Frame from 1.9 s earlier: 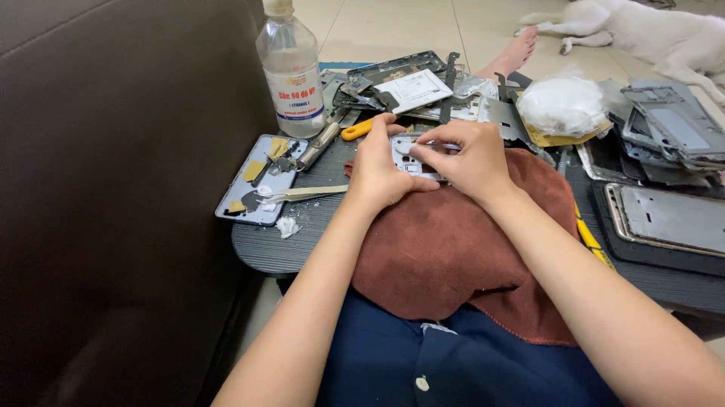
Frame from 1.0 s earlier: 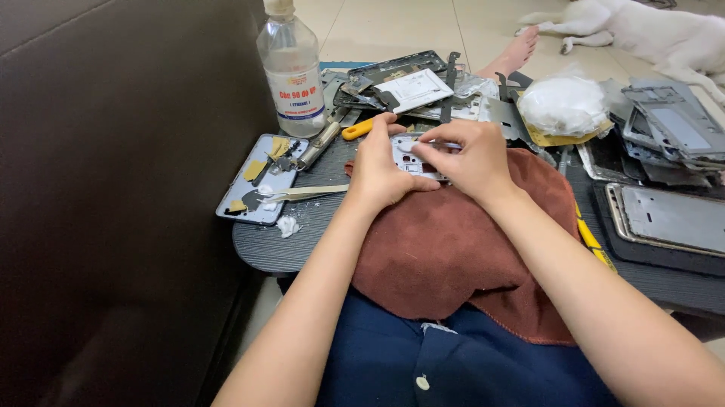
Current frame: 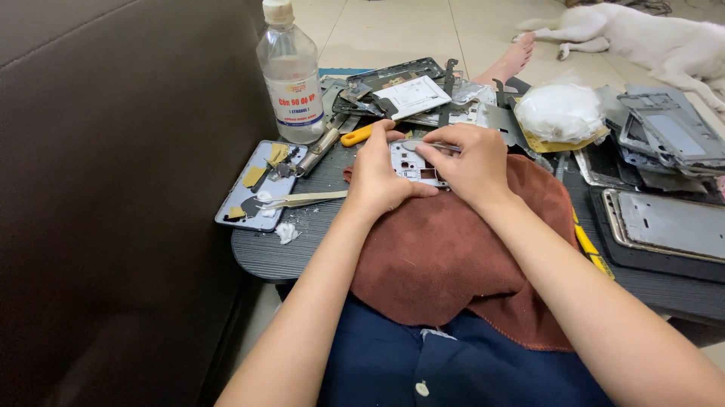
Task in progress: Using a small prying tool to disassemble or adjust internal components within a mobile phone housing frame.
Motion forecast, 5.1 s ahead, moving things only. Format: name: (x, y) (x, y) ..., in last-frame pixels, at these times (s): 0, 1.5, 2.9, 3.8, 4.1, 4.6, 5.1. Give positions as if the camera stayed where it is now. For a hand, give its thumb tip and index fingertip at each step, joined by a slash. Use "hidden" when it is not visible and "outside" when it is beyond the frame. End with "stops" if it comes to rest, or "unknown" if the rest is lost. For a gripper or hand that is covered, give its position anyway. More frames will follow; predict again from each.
small metal prying tool: (437, 145) (422, 162) (426, 156) (423, 162) stops
right hand: (423, 145)/(422, 139) (415, 149)/(421, 153) (417, 149)/(431, 152) (416, 154)/(430, 157) (411, 158)/(426, 160) stops

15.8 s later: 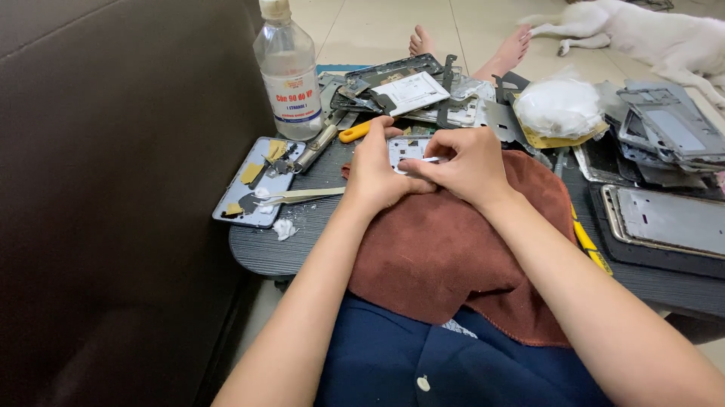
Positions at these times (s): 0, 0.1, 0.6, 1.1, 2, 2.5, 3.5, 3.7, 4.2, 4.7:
small metal prying tool: (427, 159) (427, 158) (425, 162) (427, 159) (427, 159) (428, 159) (430, 152) (456, 140) (443, 156) (436, 151)
right hand: (407, 163)/(427, 161) (408, 162)/(427, 160) (408, 161)/(426, 159) (407, 163)/(425, 161) (408, 162)/(426, 159) (406, 163)/(426, 162) (411, 152)/(427, 148) (435, 137)/(455, 141) (421, 158)/(437, 156) (418, 154)/(435, 153)

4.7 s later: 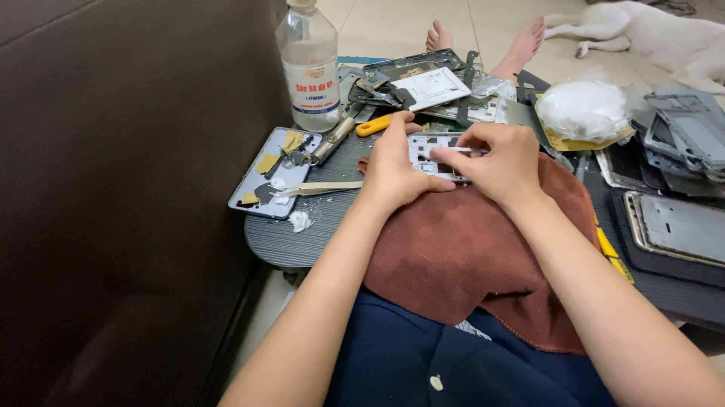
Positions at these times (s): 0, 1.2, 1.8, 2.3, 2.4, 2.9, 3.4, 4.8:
silver phone housing frame: (445, 156) (457, 162) stops
small metal prying tool: (458, 149) (463, 155) (468, 157) (469, 169) stops
left hand: (454, 189)/(411, 118) (409, 186)/(409, 122) (371, 184)/(385, 135) (422, 226)/(404, 166) (416, 236)/(402, 181) (418, 236)/(418, 182) (397, 236)/(413, 178) (389, 227)/(405, 174)
right hand: (439, 151)/(456, 151) (441, 159)/(464, 159) (445, 160)/(466, 162) (446, 171)/(471, 170) (449, 171)/(472, 172) (445, 175)/(468, 175) (447, 178)/(471, 177) (448, 175)/(466, 170)

